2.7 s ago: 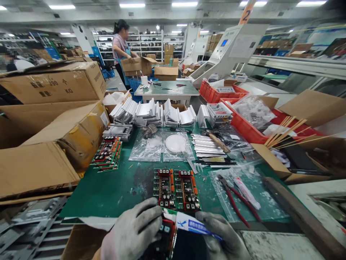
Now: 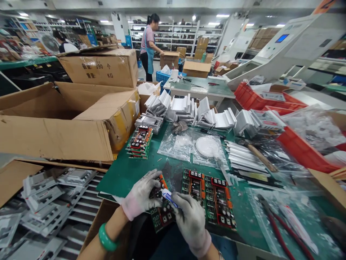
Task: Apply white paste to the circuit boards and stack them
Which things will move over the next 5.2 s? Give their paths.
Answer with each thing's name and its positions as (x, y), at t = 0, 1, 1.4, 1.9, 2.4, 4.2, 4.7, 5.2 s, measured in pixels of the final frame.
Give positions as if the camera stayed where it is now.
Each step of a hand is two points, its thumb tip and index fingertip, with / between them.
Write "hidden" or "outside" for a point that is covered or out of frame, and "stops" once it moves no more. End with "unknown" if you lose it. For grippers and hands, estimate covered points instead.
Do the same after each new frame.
blue and white paste tube: (169, 197) (176, 198) (176, 197) (196, 215) (185, 218) hidden (253, 207) (253, 207)
green and orange circuit board: (161, 204) (165, 203) (164, 199) (160, 197) (159, 196) hidden hidden (203, 214)
left hand: (164, 206)/(159, 187) (170, 221)/(164, 196) (170, 234)/(163, 197) (158, 217)/(162, 197) (156, 215)/(156, 209) unknown
right hand: (177, 202)/(171, 197) (186, 198)/(181, 195) (188, 197)/(182, 195) (210, 220)/(204, 213) (197, 221)/(193, 216) unknown

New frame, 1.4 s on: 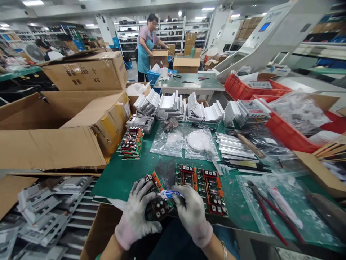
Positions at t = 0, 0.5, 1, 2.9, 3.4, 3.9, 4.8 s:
blue and white paste tube: (169, 194) (189, 208) (177, 213) hidden (243, 194) (243, 194) hidden
green and orange circuit board: (157, 197) (153, 195) (152, 195) hidden hidden (189, 206) (193, 213)
left hand: (163, 230)/(156, 195) (152, 215)/(155, 195) (150, 213)/(150, 208) unknown
right hand: (177, 193)/(172, 191) (200, 211)/(194, 206) (187, 213)/(183, 210) unknown

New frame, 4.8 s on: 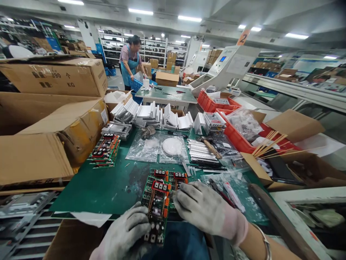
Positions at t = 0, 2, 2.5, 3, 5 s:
green and orange circuit board: (156, 211) (145, 204) (138, 206) (140, 210) (100, 154)
left hand: (153, 237)/(155, 231) (141, 239)/(144, 226) (134, 241)/(136, 226) (135, 249)/(136, 231) (93, 169)/(93, 166)
right hand: (177, 203)/(177, 207) (210, 202)/(211, 201) unknown

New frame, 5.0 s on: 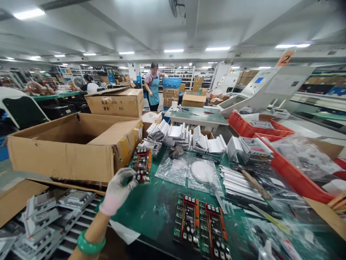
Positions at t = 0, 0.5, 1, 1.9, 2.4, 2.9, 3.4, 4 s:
blue and white paste tube: (266, 251) (266, 251) (238, 241) (238, 248) (246, 244) (256, 249) (255, 257) (246, 246)
green and orange circuit board: (141, 165) (139, 158) (143, 155) stops
green and orange circuit board: (187, 220) (187, 220) (191, 220) (198, 218) (188, 237) outside outside outside
left hand: (137, 179)/(135, 176) (137, 165)/(134, 161) (185, 240)/(186, 236) outside/(220, 256) (188, 215)/(187, 203) (196, 247)/(202, 244) (201, 256)/(206, 257) (195, 237)/(195, 230)

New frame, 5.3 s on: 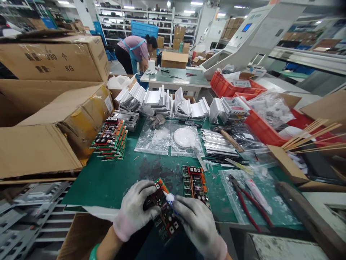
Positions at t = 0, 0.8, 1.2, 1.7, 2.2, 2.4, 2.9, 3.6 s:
blue and white paste tube: (171, 200) (171, 202) (174, 204) (183, 207) (182, 206) (186, 209) (199, 227) hidden
green and orange circuit board: (164, 212) (165, 214) (165, 213) (168, 209) (167, 208) (167, 208) (166, 207) (112, 153)
left hand: (159, 203)/(157, 189) (166, 217)/(163, 194) (166, 215)/(161, 194) (176, 240)/(168, 201) (178, 244)/(165, 204) (171, 230)/(166, 206) (170, 239)/(161, 223) (105, 177)/(104, 170)
right hand: (182, 210)/(172, 204) (178, 207)/(173, 200) (180, 209)/(177, 203) (194, 211)/(190, 204) (191, 209)/(185, 202) (196, 209)/(192, 203) (209, 231)/(203, 224) unknown

